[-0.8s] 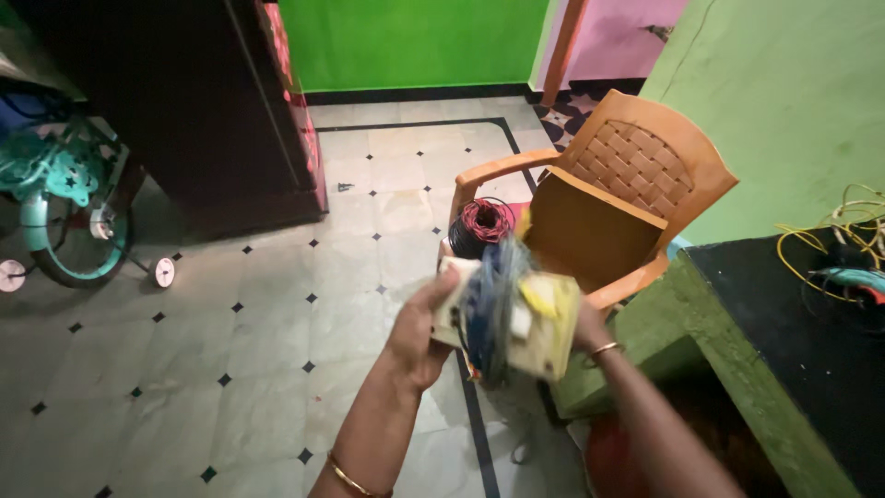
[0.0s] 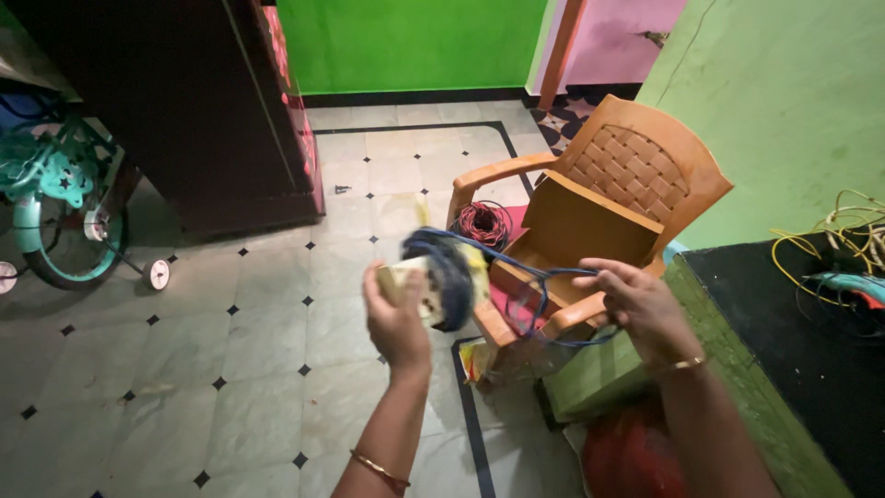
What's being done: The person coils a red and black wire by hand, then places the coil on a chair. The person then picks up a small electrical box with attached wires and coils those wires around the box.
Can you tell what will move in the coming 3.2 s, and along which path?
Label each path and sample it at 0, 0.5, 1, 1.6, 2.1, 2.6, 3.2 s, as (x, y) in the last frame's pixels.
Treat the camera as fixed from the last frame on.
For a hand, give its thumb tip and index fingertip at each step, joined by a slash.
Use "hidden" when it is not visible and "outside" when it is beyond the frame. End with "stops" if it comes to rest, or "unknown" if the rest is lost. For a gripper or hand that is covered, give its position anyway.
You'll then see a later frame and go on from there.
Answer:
cream electrical socket box with blue wires: (436, 284) (446, 265) (463, 276) (492, 329) (487, 322) (483, 324) (480, 319)
left hand: (416, 273)/(381, 261) (380, 274)/(401, 260) (406, 277)/(420, 267) (451, 299)/(459, 271) (444, 294)/(452, 269) (446, 302)/(456, 278) (456, 309)/(453, 270)
right hand: (601, 274)/(583, 268) (590, 347)/(579, 341) (547, 335)/(534, 339) (572, 299)/(537, 298) (563, 302)/(556, 267) (513, 302)/(528, 284) (513, 290)/(536, 220)

